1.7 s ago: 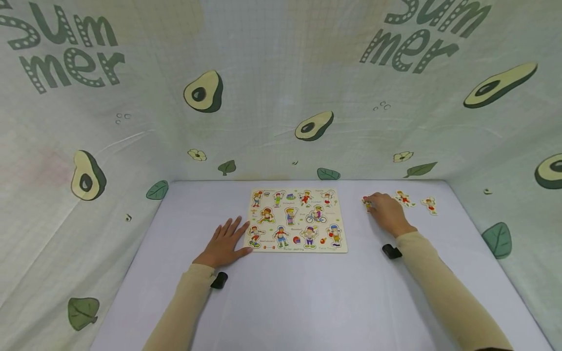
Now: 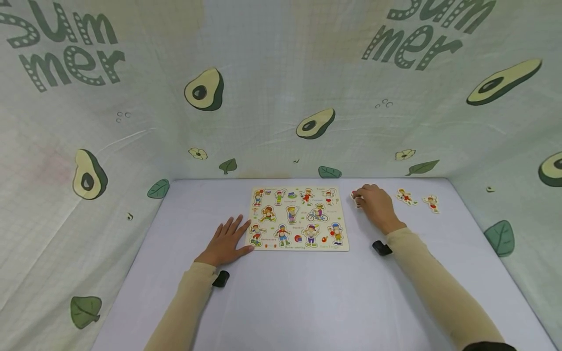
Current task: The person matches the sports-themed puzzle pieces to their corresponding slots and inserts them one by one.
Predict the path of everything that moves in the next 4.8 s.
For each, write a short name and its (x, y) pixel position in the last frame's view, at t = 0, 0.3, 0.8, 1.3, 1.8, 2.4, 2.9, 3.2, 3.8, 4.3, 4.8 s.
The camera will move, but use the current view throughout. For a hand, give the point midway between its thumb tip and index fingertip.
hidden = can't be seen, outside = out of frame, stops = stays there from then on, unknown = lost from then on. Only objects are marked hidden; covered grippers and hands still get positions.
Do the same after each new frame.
puzzle piece of child in light sportswear: (357, 199) (348, 197) (327, 196) (299, 197) (286, 196) (279, 197) stops
right hand: (360, 200) (350, 199) (327, 198) (298, 198) (284, 196) (278, 196) (276, 197) (276, 197) (286, 196) (323, 196) (362, 203)

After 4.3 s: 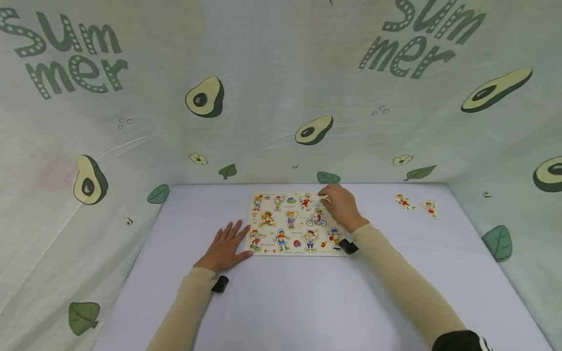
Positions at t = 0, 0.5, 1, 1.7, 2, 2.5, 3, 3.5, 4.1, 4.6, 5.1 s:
puzzle piece of running child in red: (404, 202) (404, 202) (404, 202) (404, 202) (404, 202) (403, 200) (401, 200) (386, 200) (360, 199) (337, 200) (318, 199)
right hand: (322, 200) (360, 207) (394, 208) (411, 204) (411, 203) (409, 201) (408, 200) (392, 199) (365, 199) (341, 198) (321, 198)

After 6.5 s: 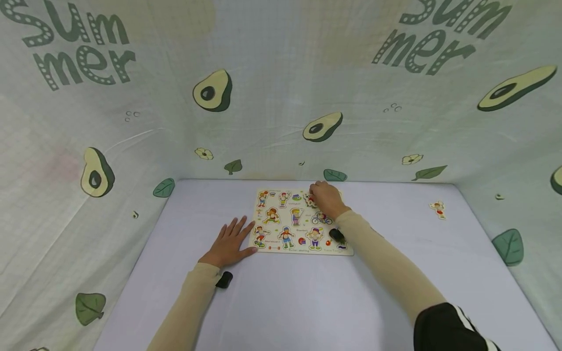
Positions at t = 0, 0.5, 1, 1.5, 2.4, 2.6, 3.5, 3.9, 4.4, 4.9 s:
right hand: (314, 196) (312, 195) (313, 197) (313, 198) (367, 201) (385, 205) (442, 212) (450, 212) stops

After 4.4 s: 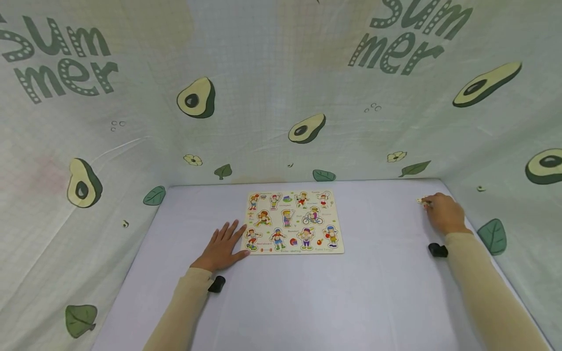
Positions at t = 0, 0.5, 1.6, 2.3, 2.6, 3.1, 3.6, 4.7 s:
puzzle piece of child in red shorts: (425, 203) (424, 202) (385, 195) (344, 195) (332, 196) (324, 199) stops
right hand: (433, 206) (433, 204) (388, 194) (347, 195) (334, 197) (325, 198) (324, 199) (327, 202)

